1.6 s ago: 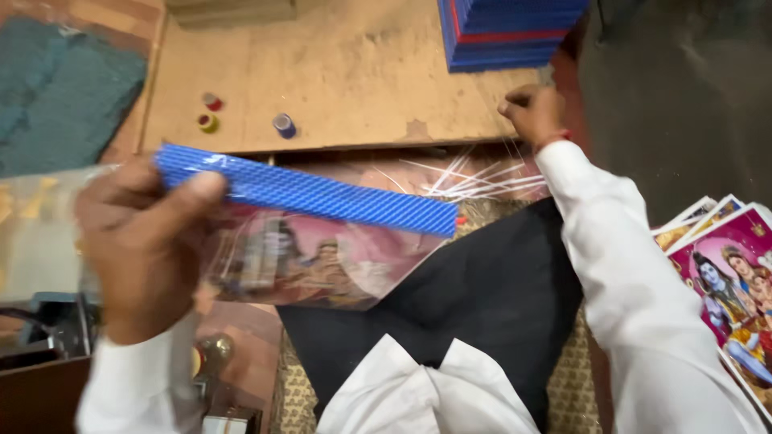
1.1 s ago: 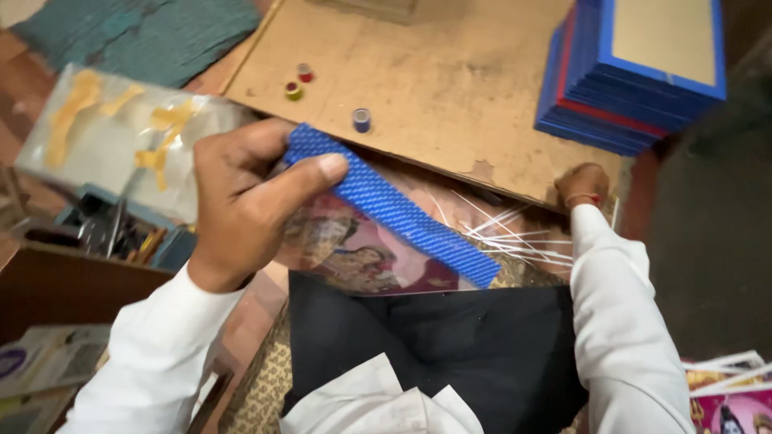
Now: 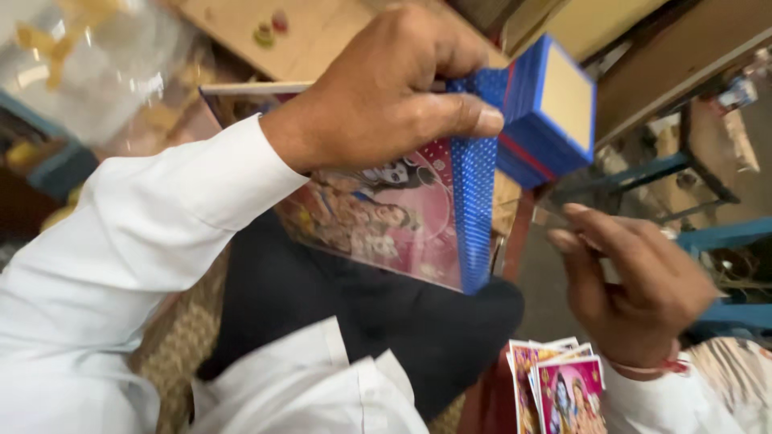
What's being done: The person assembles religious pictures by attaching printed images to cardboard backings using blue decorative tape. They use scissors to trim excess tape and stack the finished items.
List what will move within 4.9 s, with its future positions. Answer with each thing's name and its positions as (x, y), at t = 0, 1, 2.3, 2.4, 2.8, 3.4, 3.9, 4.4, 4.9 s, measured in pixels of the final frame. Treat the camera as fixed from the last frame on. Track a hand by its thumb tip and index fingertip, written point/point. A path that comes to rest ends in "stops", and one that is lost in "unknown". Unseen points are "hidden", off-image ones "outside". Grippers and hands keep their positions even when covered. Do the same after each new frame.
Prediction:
religious picture with blue taped edges: (368, 199) hidden (591, 91) (564, 85) (560, 81) (490, 74) (452, 81) (442, 96) (436, 105)
thin clear cutting strip: (551, 221) outside (689, 222) (680, 220) (675, 190) hidden hidden hidden hidden
right hand: (563, 230)/(581, 209) outside (699, 232)/(762, 206) (697, 233)/(757, 207) (689, 206)/(743, 177) (499, 159)/(488, 151) (524, 107)/(524, 105) (456, 62)/(461, 64) (453, 70)/(458, 73)

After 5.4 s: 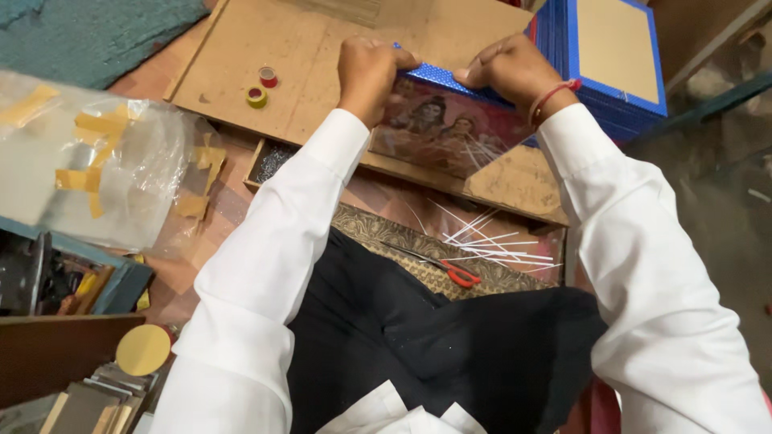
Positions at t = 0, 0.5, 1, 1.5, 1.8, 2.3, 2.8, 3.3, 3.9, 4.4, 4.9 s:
religious picture with blue taped edges: (444, 127) (429, 123) (435, 122) (450, 120) (445, 122) (450, 131) stops
left hand: (413, 58)/(398, 65) (414, 57)/(410, 56) (393, 29)/(407, 49) (422, 74)/(394, 34) (399, 48)/(393, 56) (417, 55)/(437, 40) (503, 99)/(488, 90) (496, 92)/(478, 71) (507, 46)/(477, 51) (473, 91)/(471, 77) (425, 87)/(411, 86)
right hand: (459, 74)/(467, 79) (448, 86)/(444, 81) (445, 85)/(445, 67) (450, 79)/(449, 63) (440, 81)/(437, 63) (542, 113)/(530, 123) (529, 100)/(531, 111) (537, 93)/(532, 101) (509, 108)/(506, 89) (491, 103)/(488, 90) (531, 117)/(532, 108)

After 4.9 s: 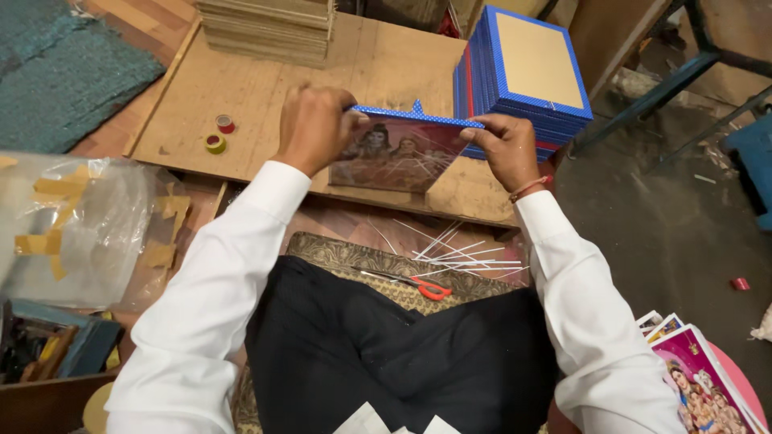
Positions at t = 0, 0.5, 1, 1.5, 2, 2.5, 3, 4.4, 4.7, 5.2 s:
religious picture with blue taped edges: (392, 152) (395, 161) (399, 165) (398, 166) (397, 169) stops
left hand: (363, 114)/(351, 115) (402, 136)/(406, 120) (402, 142)/(409, 125) (403, 140)/(411, 123) (414, 146)/(412, 124) (411, 147)/(412, 122) (410, 141)/(414, 126) (414, 124)/(410, 128) (415, 130)/(407, 135) (419, 112)/(402, 127)
right hand: (468, 132)/(467, 123) (386, 191)/(398, 187) (389, 187)/(400, 192) (371, 200)/(392, 196) (365, 213)/(381, 188) (366, 211)/(378, 188) (375, 210)/(382, 193) (423, 148)/(432, 129) (423, 149)/(429, 139) (426, 154)/(431, 144)

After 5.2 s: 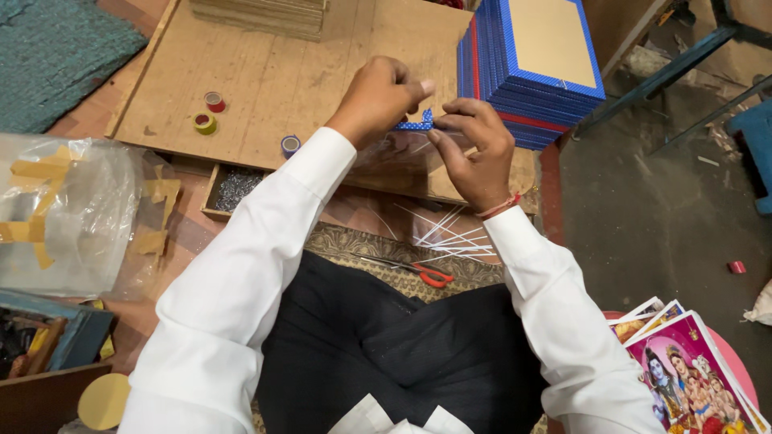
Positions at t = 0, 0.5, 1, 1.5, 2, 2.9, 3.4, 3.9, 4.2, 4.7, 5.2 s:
religious picture with blue taped edges: (398, 152) (397, 154) (397, 155) (400, 152) (402, 147) (401, 135) (397, 132) (394, 142) (393, 189) (391, 172) (384, 168)
left hand: (427, 87)/(408, 103) (416, 106)/(411, 111) (409, 111)/(400, 113) (392, 88)/(402, 69) (411, 125)/(413, 118) (404, 105)/(403, 103) (365, 89)/(349, 89) (360, 30)/(355, 43) (359, 52)/(358, 81) (360, 237)/(325, 200) (337, 223)/(323, 204)
right hand: (435, 133)/(441, 122) (431, 115)/(433, 121) (445, 106)/(446, 103) (427, 142)/(424, 122) (422, 132)/(434, 100) (426, 111)/(423, 97) (470, 101)/(471, 89) (491, 81)/(485, 87) (500, 121)/(488, 132) (476, 191)/(465, 191) (439, 217)/(450, 203)

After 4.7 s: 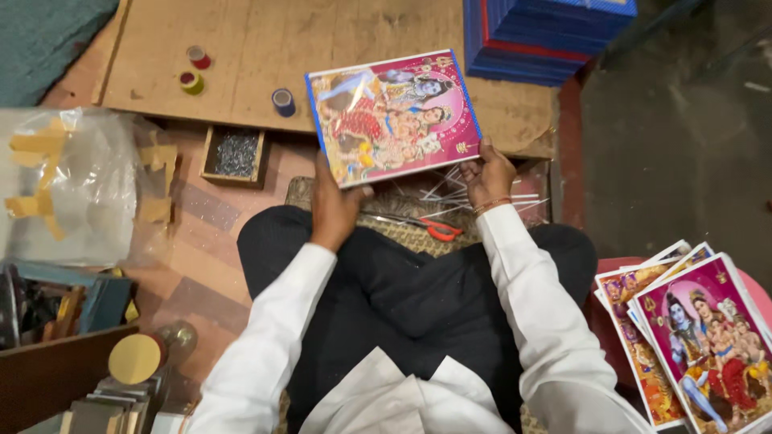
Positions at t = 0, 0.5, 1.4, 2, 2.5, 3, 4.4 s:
blue dotted tape roll: (283, 102) (283, 102) (281, 107) (280, 109) (391, 180) (392, 184) (298, 183)
left hand: (365, 189)/(326, 152) (342, 177)/(326, 158) unknown
right hand: (487, 133)/(476, 134) (449, 164)/(459, 148) (451, 156)/(454, 156) (396, 198)/(396, 190) (415, 182)/(401, 175) (403, 189)/(403, 186) (458, 171)/(460, 175)

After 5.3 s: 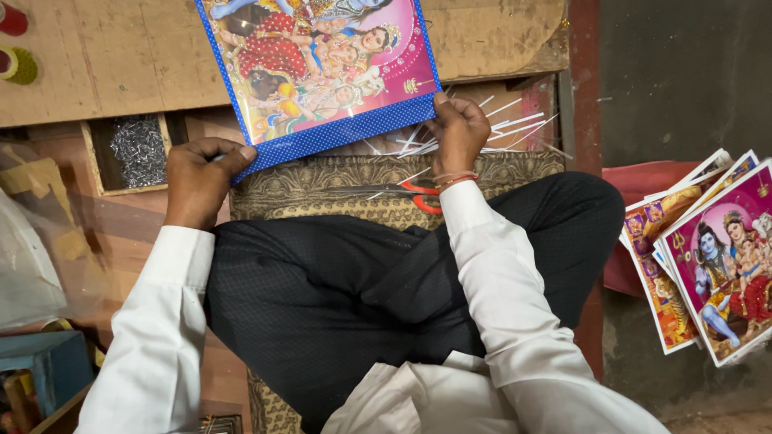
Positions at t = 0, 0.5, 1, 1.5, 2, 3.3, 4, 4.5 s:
religious picture with blue taped edges: (318, 51) (318, 51) (318, 51) (318, 51) (318, 51) (318, 51) (354, 55) (365, 69)
blue dotted tape roll: (232, 171) (239, 162) (240, 159) (239, 159) (243, 160) (248, 150) (306, 183) (329, 198)
orange-handled scissors: (401, 192) (401, 192) (401, 192) (401, 192) (401, 192) (400, 190) (393, 302) (389, 257)
left hand: (251, 153)/(245, 153) (261, 157)/(250, 154) (256, 147)/(249, 146) (255, 147)/(249, 149) (256, 147)/(250, 152) (250, 135)/(244, 111) (305, 169)/(306, 120) (329, 191)/(328, 134)
right hand: (443, 94)/(443, 102) (445, 89)/(451, 82) (446, 89)/(448, 82) (444, 89)/(445, 81) (451, 91)/(449, 83) (419, 185)/(416, 168) (409, 316)/(390, 286) (405, 269)/(387, 245)

